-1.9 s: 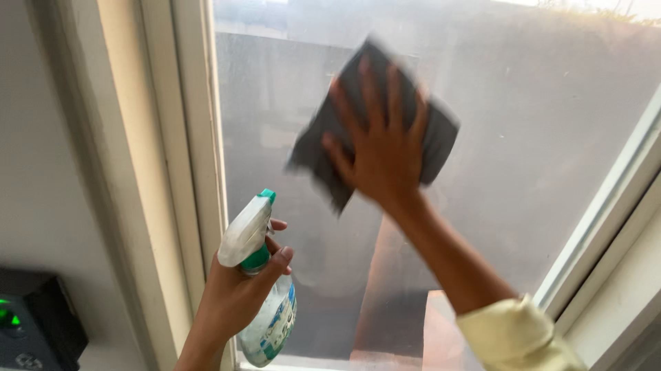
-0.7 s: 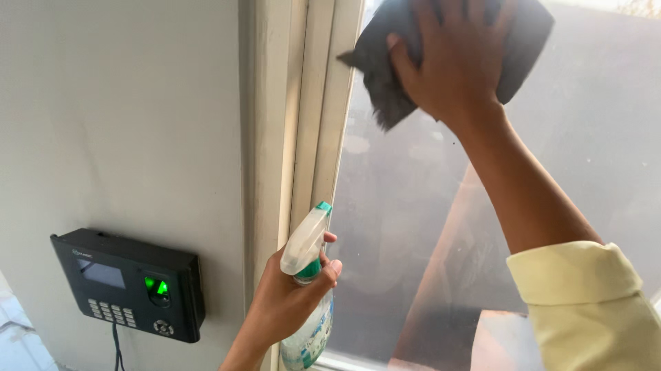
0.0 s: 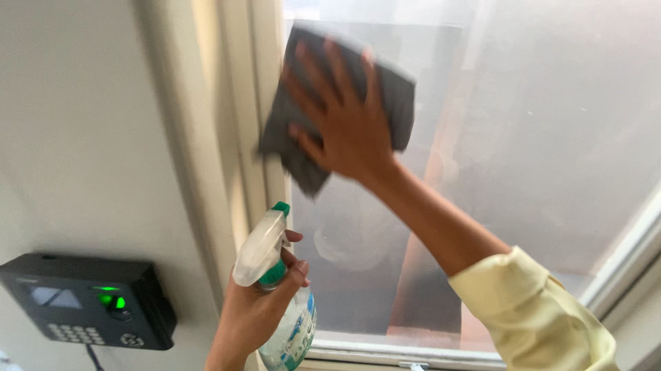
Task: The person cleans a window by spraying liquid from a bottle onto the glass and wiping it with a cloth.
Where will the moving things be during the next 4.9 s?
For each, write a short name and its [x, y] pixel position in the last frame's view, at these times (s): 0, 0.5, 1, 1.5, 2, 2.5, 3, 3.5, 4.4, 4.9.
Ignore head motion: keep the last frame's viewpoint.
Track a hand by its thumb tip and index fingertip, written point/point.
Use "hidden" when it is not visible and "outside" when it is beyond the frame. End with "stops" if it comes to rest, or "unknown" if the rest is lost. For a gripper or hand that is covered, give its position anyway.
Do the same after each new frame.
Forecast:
gray cleaning cloth: [337, 105] [561, 50] [652, 113] [562, 187] [540, 205] [539, 136] [611, 154] [550, 242] [630, 155] [535, 262]
clear spray bottle with green nozzle: [277, 289] [368, 279] [442, 268] [491, 279] [478, 282] [456, 280] [426, 265] [435, 276] [496, 287] [464, 290]
left hand: [305, 267]/[300, 241] [394, 260]/[383, 238] [467, 254]/[450, 231] [521, 267]/[500, 243] [503, 272]/[482, 243] [482, 268]/[464, 244] [453, 257]/[441, 234] [460, 268]/[445, 243] [522, 280]/[504, 256] [485, 281]/[470, 258]
right hand: [295, 128]/[289, 73] [500, 41]/outside [598, 99]/outside [510, 196]/[542, 153] [487, 215]/[504, 174] [478, 156]/[505, 109] [574, 143]/[635, 109] [510, 238]/[542, 210] [592, 146]/outside [499, 261]/[531, 231]

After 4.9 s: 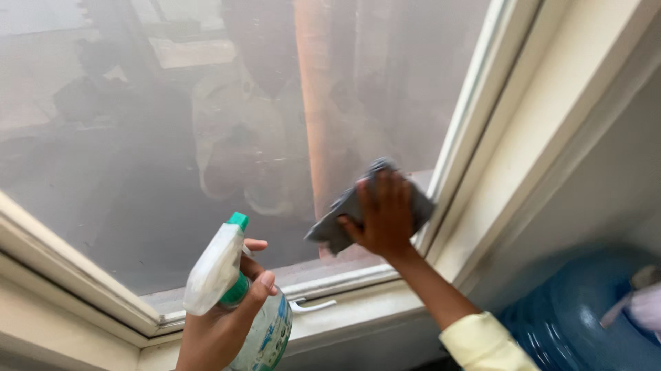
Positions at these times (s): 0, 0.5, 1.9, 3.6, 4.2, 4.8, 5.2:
gray cleaning cloth: [374, 209] [302, 249] [274, 236] hidden outside [11, 152] [164, 286]
clear spray bottle with green nozzle: [243, 297] [210, 323] [150, 312] outside outside outside outside
left hand: [270, 277]/[261, 247] [235, 302]/[233, 275] [171, 289]/[162, 252] outside outside outside outside/[18, 339]
right hand: [340, 217]/[363, 176] [269, 264]/[257, 238] [246, 254]/[232, 224] unknown

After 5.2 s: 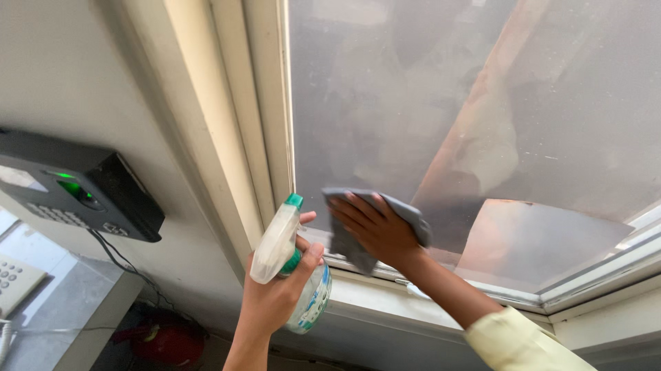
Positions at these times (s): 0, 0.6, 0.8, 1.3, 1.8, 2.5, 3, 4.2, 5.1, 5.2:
gray cleaning cloth: [374, 227] [376, 221] [468, 242] [425, 258] [454, 210] [461, 253] [559, 159] [649, 176] [432, 149] [401, 206]
clear spray bottle with green nozzle: [293, 266] [343, 273] [351, 269] [383, 275] [403, 266] [427, 269] [434, 272] [394, 258] [333, 244] [327, 243]
left hand: [318, 248]/[314, 218] [369, 259]/[358, 225] [376, 257]/[368, 229] [411, 265]/[401, 232] [431, 260]/[421, 228] [459, 263]/[446, 229] [466, 265]/[453, 229] [423, 249]/[412, 214] [362, 233]/[358, 202] [355, 232]/[354, 202]
right hand: [346, 222]/[332, 196] [356, 214]/[347, 189] [427, 239]/[428, 214] [399, 254]/[398, 231] [423, 201]/[430, 175] [431, 241]/[427, 219] [507, 161]/[534, 122] [598, 166]/[637, 129] [388, 146]/[388, 106] [368, 198]/[359, 169]

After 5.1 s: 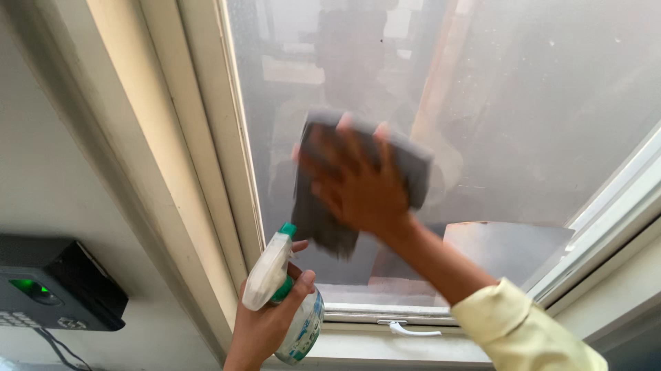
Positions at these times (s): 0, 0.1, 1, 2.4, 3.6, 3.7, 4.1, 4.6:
gray cleaning cloth: [356, 180] [346, 237] [368, 146] [459, 140] [554, 208] [589, 163] [552, 227] [465, 244]
clear spray bottle with green nozzle: [286, 295] [279, 295] [230, 323] [303, 300] [447, 273] [463, 266] [476, 268] [425, 273]
left hand: [311, 276]/[303, 246] [304, 277]/[299, 246] [253, 300]/[248, 265] [326, 280]/[316, 250] [472, 259]/[453, 235] [489, 258]/[470, 232] [505, 260]/[483, 236] [450, 262]/[432, 237]
right hand: [318, 186]/[306, 152] [315, 238]/[297, 213] [320, 163]/[307, 119] [420, 158]/[438, 119] [517, 208]/[531, 176] [559, 171]/[584, 139] [523, 207]/[575, 190] [433, 236]/[441, 209]

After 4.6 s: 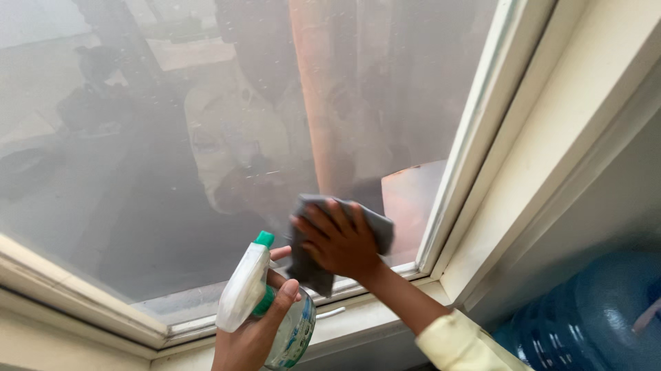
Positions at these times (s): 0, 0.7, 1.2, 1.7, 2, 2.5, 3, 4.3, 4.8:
gray cleaning cloth: [336, 239] [279, 255] [96, 140] [24, 158] [76, 285] [117, 270] [158, 262] [225, 273] [229, 283]
clear spray bottle with green nozzle: [268, 303] [145, 355] outside outside outside outside outside [182, 333] [214, 311]
left hand: [292, 283]/[282, 251] [173, 329]/[169, 289] [67, 367]/[69, 326] outside/[18, 366] outside outside outside [197, 317]/[192, 295] [237, 300]/[217, 279]
right hand: [304, 239]/[299, 209] [247, 256]/[225, 232] [65, 162]/[24, 109] outside [52, 298]/outside [102, 285]/[56, 269] [139, 277]/[111, 256] [224, 284]/[190, 272] [204, 330]/[201, 281]

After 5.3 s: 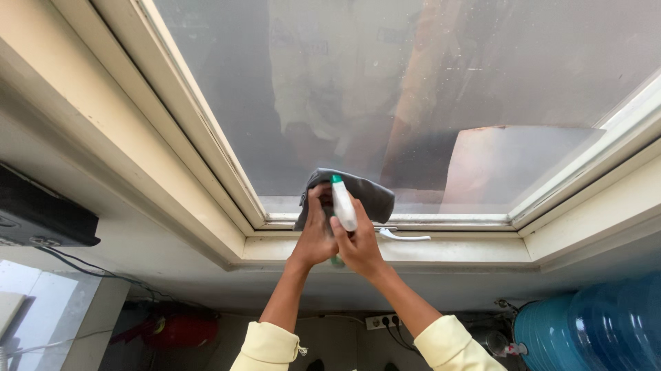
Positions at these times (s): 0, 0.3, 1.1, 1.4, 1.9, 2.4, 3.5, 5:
gray cleaning cloth: [347, 198] [342, 196] [338, 198] [337, 197] [377, 205] [418, 190] [491, 168] [361, 166]
clear spray bottle with green nozzle: [342, 220] [351, 224] [352, 240] [407, 245] [451, 264] [470, 260] [511, 276] [476, 274]
left hand: [354, 233]/[330, 183] [339, 224]/[332, 181] [334, 202]/[348, 198] [347, 204]/[340, 182] [395, 217]/[400, 194] [425, 198]/[449, 183] [502, 183]/[534, 168] [402, 159]/[395, 132]
right hand: [330, 220]/[338, 191] [349, 217]/[350, 194] [354, 213]/[343, 212] [397, 230]/[398, 212] [450, 239]/[449, 225] [466, 239]/[466, 224] [519, 258]/[522, 234] [478, 254]/[481, 230]

